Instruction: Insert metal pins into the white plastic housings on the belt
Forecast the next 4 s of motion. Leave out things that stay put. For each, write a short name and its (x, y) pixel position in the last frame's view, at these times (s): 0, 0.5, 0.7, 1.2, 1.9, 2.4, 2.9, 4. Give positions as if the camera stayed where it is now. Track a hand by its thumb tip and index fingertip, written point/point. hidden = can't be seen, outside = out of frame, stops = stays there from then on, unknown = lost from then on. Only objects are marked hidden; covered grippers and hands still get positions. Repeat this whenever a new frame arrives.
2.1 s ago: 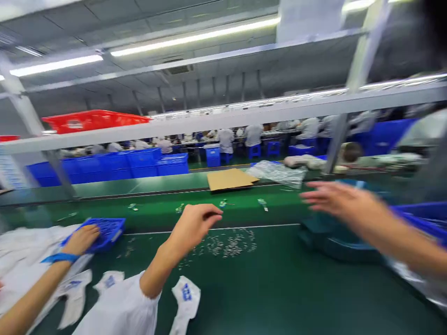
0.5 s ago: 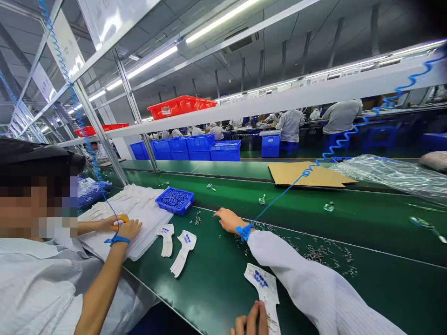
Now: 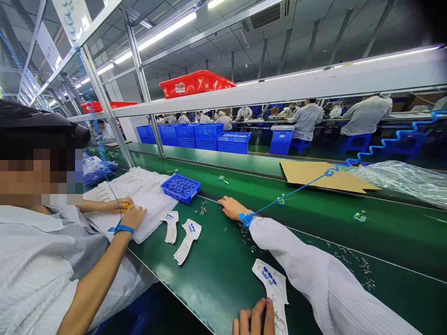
white plastic housing: hidden hidden (275, 293) (285, 296) (280, 297) (281, 301) (277, 302) (283, 292)
right hand: (221, 213)/(220, 207) (243, 239)/(243, 242) (282, 301)/(283, 308) (283, 311)/(286, 318) (287, 314)/(286, 318) (255, 257)/(250, 257) (235, 233)/(230, 235) (288, 309)/(286, 301)

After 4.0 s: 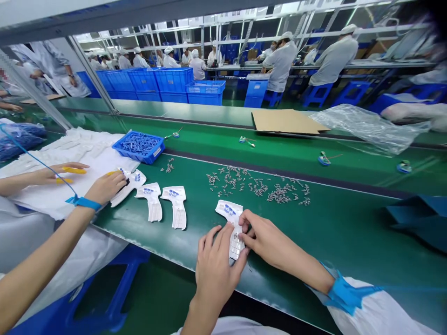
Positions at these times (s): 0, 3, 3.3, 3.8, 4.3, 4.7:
white plastic housing: (234, 226) (356, 149) stops
white plastic housing: (177, 205) (273, 238) (276, 244) (276, 244) (267, 237) (267, 237)
left hand: (242, 250)/(235, 228) (258, 253)/(263, 238) (262, 247)/(272, 235) (257, 241)/(262, 239) (275, 273)/(270, 240) (277, 273)/(267, 236)
right hand: (241, 235)/(240, 230) (275, 205)/(266, 198) (270, 244)/(259, 230) (264, 239)/(264, 241) (268, 244)/(279, 256) (269, 242)/(277, 251)

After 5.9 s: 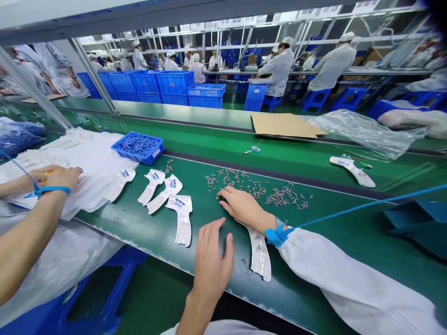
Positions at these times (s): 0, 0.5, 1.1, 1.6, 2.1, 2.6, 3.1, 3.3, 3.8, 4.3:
white plastic housing: (258, 248) (258, 248) (258, 248) (258, 248) (265, 237) (263, 238) (266, 228) (271, 195) (298, 152) (298, 152)
white plastic housing: (182, 218) (182, 218) (182, 218) (182, 218) (182, 218) (182, 218) (182, 218) (182, 218) (207, 232) (255, 253)
left hand: (228, 237)/(228, 222) (217, 224)/(217, 214) (225, 233)/(227, 223) (264, 256)/(270, 254) (268, 271)/(264, 239) (270, 273)/(262, 237) (268, 269)/(263, 233) (225, 241)/(224, 217) (219, 260)/(223, 244) (262, 288)/(259, 256)
right hand: (223, 202)/(221, 199) (221, 203)/(218, 200) (230, 210)/(226, 209) (265, 250)/(261, 247) (264, 249)/(265, 256) (263, 246)/(268, 252) (259, 239)/(265, 232) (266, 196)/(272, 193) (273, 175)/(269, 172) (269, 190)/(267, 196)

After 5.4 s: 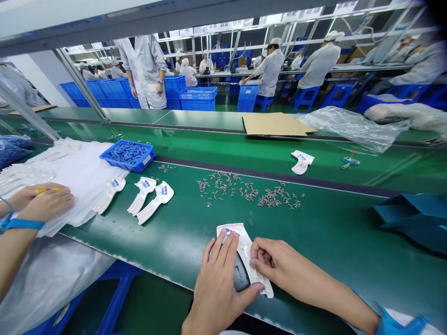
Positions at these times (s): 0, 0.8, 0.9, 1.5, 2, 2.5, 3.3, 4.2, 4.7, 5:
white plastic housing: (244, 255) (243, 250) (243, 250) (256, 220) (249, 229) (249, 229) (250, 228) (249, 231) stops
left hand: (259, 288)/(240, 238) (248, 272)/(228, 233) (241, 264)/(220, 232) (254, 231)/(246, 214) (256, 254)/(266, 239) (255, 256)/(261, 249) (257, 256)/(264, 251) (254, 256)/(250, 235) stops
right hand: (252, 259)/(257, 265) (257, 266)/(245, 259) (256, 264)/(244, 254) (253, 241)/(243, 231) (266, 247)/(258, 226) (260, 247)/(252, 236) (261, 247)/(261, 253) (255, 240)/(255, 247) (255, 241)/(256, 247) (252, 238)/(256, 239)

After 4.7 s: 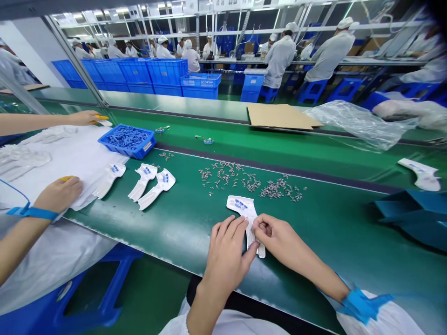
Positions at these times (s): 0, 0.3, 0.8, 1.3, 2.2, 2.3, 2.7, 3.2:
white plastic housing: (249, 221) (250, 220) (250, 220) (242, 218) (242, 217) stops
left hand: (255, 244)/(252, 224) (254, 243)/(252, 224) (250, 243)/(252, 230) (245, 240)/(239, 225) (242, 239)/(238, 222) (242, 240)/(238, 223) (241, 240)/(239, 227) (242, 241)/(240, 230)
right hand: (256, 229)/(256, 235) (252, 227)/(256, 228) (268, 184)/(261, 182) (253, 174)/(250, 174) (252, 221)/(251, 228) (248, 229)/(249, 238) stops

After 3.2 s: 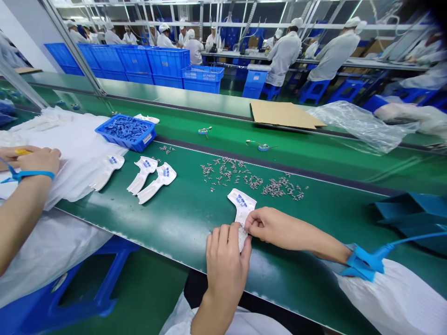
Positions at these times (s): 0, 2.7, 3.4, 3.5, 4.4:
white plastic housing: (242, 213) (358, 136) stops
white plastic housing: (158, 182) (260, 242) stops
left hand: (243, 237)/(242, 227) (246, 263)/(253, 238) (259, 268)/(254, 231) (260, 269)/(253, 230) (259, 265)/(252, 231)
right hand: (250, 228)/(248, 235) (269, 204)/(267, 207) (258, 247)/(260, 253) (258, 246)/(261, 251) (265, 195)/(262, 195)

